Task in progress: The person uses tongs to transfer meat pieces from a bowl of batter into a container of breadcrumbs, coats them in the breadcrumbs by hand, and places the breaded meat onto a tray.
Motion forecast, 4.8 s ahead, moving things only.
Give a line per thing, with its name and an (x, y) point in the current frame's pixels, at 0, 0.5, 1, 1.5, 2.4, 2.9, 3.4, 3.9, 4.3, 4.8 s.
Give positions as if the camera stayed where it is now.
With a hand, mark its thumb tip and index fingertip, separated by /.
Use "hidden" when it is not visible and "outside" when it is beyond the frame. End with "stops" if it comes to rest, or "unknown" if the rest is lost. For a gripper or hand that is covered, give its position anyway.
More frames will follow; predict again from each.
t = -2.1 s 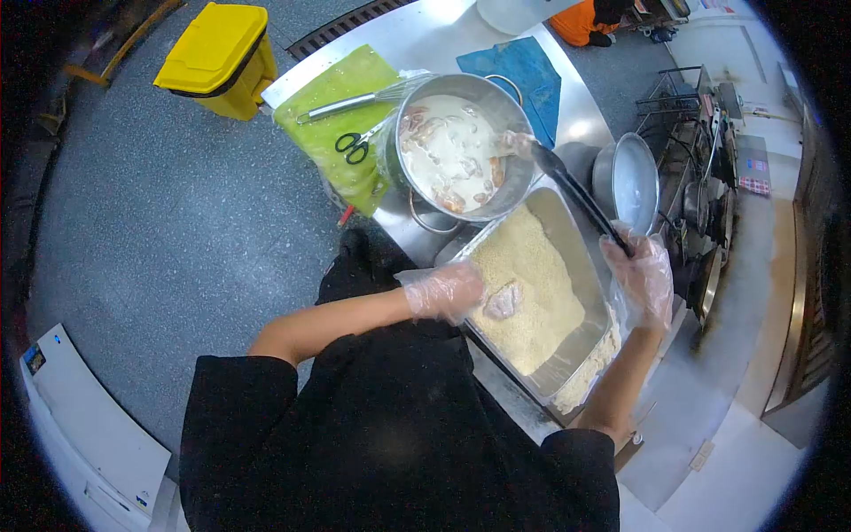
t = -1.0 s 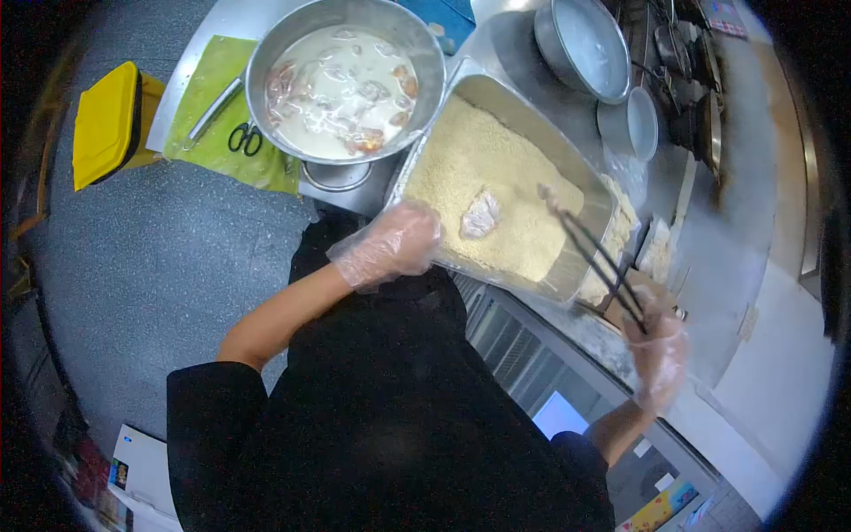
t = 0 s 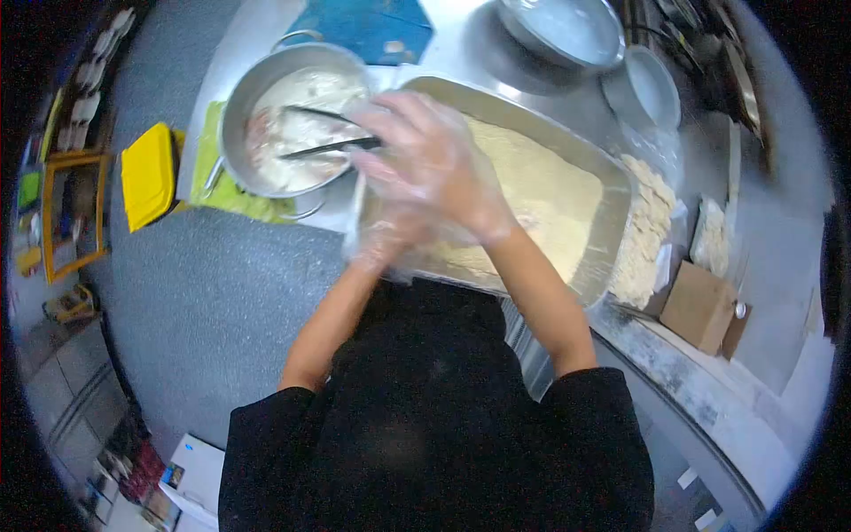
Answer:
black tongs: (339, 133) (364, 119) stops
broad meat piece: (472, 220) (472, 220) hidden hidden hidden hidden (465, 203) (506, 166) (476, 172) hidden
narrow meat piece: (528, 223) (528, 223) hidden hidden hidden hidden (515, 217) (560, 195) (532, 191) (532, 191)
left hand: (451, 211)/(442, 187) (474, 145)/(469, 123) (483, 225)/(480, 167) (456, 239)/(430, 228) (505, 169)/(506, 142) (495, 197)/(488, 160) (481, 221)/(484, 186) (504, 168)/(518, 163) (448, 227)/(439, 210) (433, 204)/(423, 195)
right hand: (368, 159)/(365, 117) (539, 174)/(546, 156) (517, 222)/(536, 196) (522, 260)/(528, 233) (518, 175)/(529, 152) (503, 194)/(515, 169) (513, 232)/(514, 199) (571, 211)/(572, 186) (540, 254)/(552, 227) (540, 239)/(549, 215)

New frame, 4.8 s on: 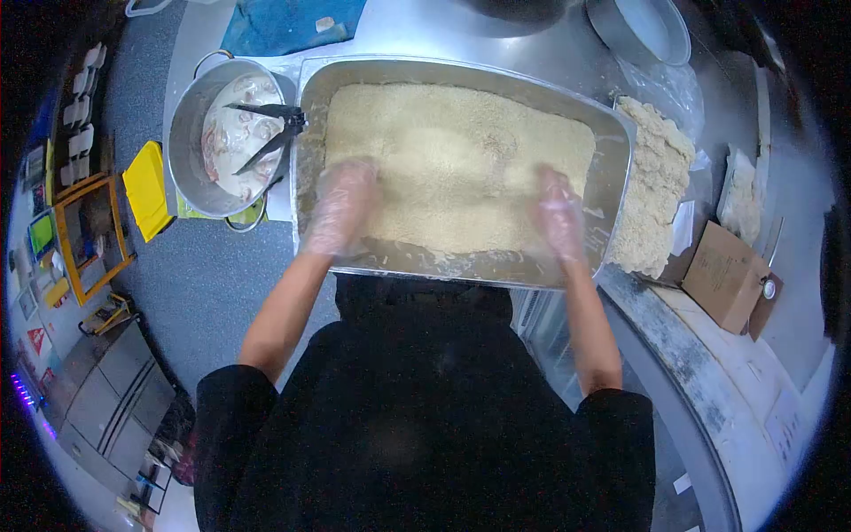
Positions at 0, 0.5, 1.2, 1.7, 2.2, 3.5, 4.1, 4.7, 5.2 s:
narrow meat piece: (497, 153) hidden hidden hidden hidden (554, 168) (685, 215) (677, 218) hidden
left hand: (375, 190)/(367, 180) (463, 184)/(453, 153) (460, 131)/(451, 106) (453, 156)/(439, 110) (451, 153)/(436, 129) (575, 166)/(567, 151) (686, 217)/(689, 202) (698, 210)/(699, 203) (442, 216)/(444, 206)
right hand: (514, 208)/(527, 178) (512, 212)/(524, 183) (508, 140)/(510, 126) (467, 162)/(484, 129) (478, 164)/(496, 136) (592, 242)/(627, 207) (691, 224)/(686, 219) (684, 226)/(682, 229) (566, 173)/(560, 160)

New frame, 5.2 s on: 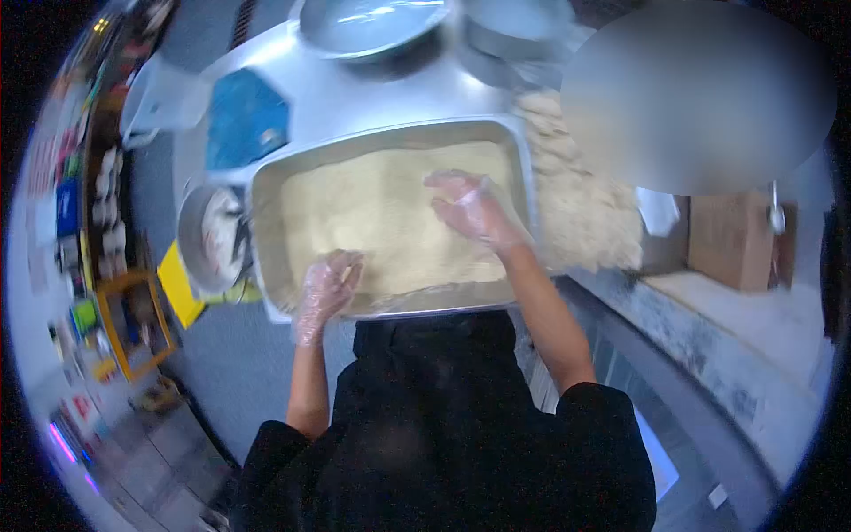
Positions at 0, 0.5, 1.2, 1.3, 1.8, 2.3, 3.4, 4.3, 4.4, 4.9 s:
black tongs: (241, 231) (241, 231) (241, 231) (241, 231) (241, 231) (241, 231) (236, 226) (184, 244) (190, 254) (208, 260)
broad meat piece: hidden hidden (354, 211) (359, 195) (586, 181) (631, 181) hidden hidden hidden hidden
left hand: (358, 265)/(359, 257) (286, 281)/(282, 271) (350, 214)/(345, 208) (351, 198)/(344, 196) (577, 167)/(584, 147) (632, 165)/(636, 157) (309, 289)/(307, 285) (286, 301)/(291, 297) (281, 304)/(287, 300) (290, 298)/(293, 296)
right hand: (438, 195)/(430, 185) (343, 231)/(356, 220) (403, 241)/(405, 202) (410, 239)/(414, 199) (587, 200)/(595, 182) (641, 202)/(642, 201) (229, 253)/(215, 210) (167, 253)/(166, 248) (174, 264)/(170, 260) (189, 268)/(184, 265)

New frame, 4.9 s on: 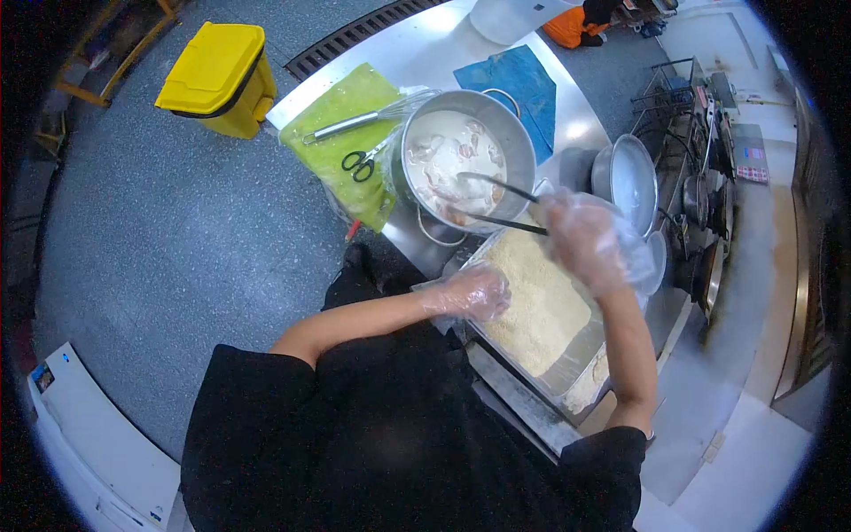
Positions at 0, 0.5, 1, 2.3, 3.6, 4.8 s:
black tongs: (512, 207) (528, 177) (489, 205) (576, 199) (572, 349) (532, 181)
long pink meat piece: hidden hidden (447, 198) (507, 133) (538, 302) (509, 316)
left hand: (506, 307)/(492, 301) (504, 306)/(489, 301) (507, 306)/(492, 297) (506, 310)/(489, 301) (471, 316)/(470, 310) (464, 322)/(471, 311)
right hand: (558, 228)/(554, 215) (572, 208)/(578, 192) (534, 236)/(528, 205) (598, 238)/(606, 222) (603, 391)/(614, 376) (564, 207)/(575, 186)

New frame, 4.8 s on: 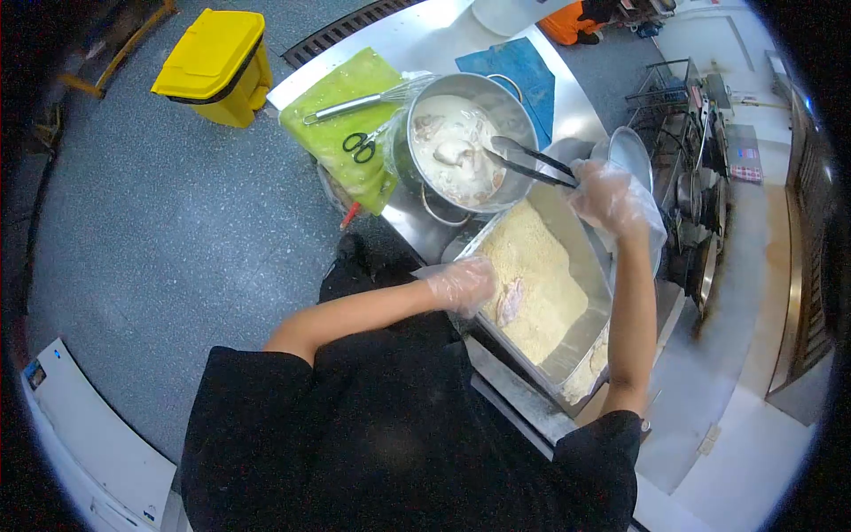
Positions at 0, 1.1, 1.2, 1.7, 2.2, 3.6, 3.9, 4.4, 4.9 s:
black tongs: (535, 164) (540, 191) (524, 214) (580, 176) (525, 228) (490, 166) (509, 175) (523, 184) (523, 184)
small pale meat piece: hidden hidden (452, 191) (515, 137) (437, 183) (526, 320) (526, 320) (526, 320) hidden
left hand: (466, 305)/(473, 294) (472, 303)/(473, 295) (473, 303)/(473, 295) (474, 301)/(472, 293) (472, 302)/(476, 293) (499, 304)/(483, 284) (511, 281)/(501, 261) (536, 234)/(538, 213) (547, 285)/(522, 259)
right hand: (567, 189)/(578, 169) (581, 233)/(588, 207) (574, 247)/(577, 221) (605, 217)/(620, 205) (577, 274)/(583, 245) (527, 197)/(540, 176) (554, 207)/(567, 185) (560, 290)/(564, 281) (556, 320)/(554, 307)

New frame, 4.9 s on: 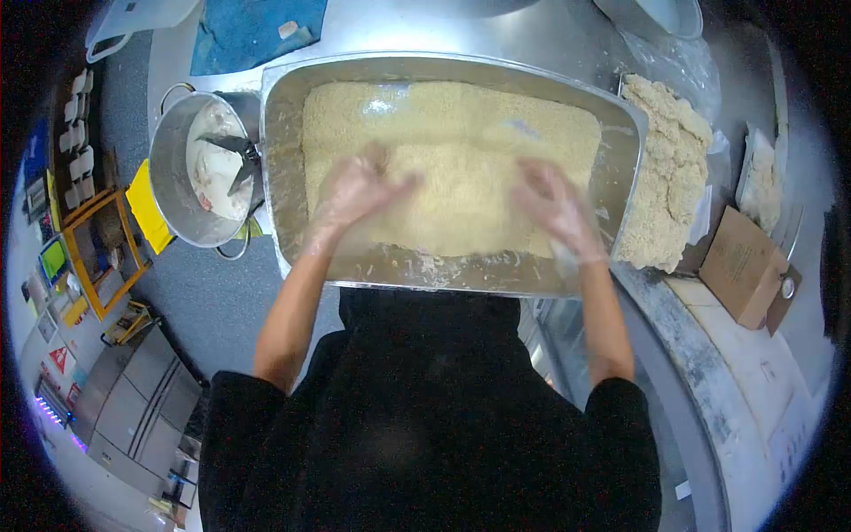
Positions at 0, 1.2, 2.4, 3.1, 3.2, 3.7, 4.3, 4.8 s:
small pale meat piece: hidden hidden hidden (495, 181) (490, 174) (483, 166) (483, 166) hidden
left hand: (423, 181)/(388, 160) (433, 229)/(427, 217) (444, 175)/(414, 134) (400, 192)/(412, 169) (405, 191)/(415, 164) (395, 240)/(387, 226) (401, 237)/(401, 226) (431, 149)/(414, 106)
right hand: (503, 207)/(510, 173) (475, 247)/(479, 227) (445, 174)/(455, 135) (513, 203)/(505, 180) (511, 206)/(499, 176) (504, 230)/(507, 194) (512, 237)/(506, 205) (491, 167)/(499, 140)

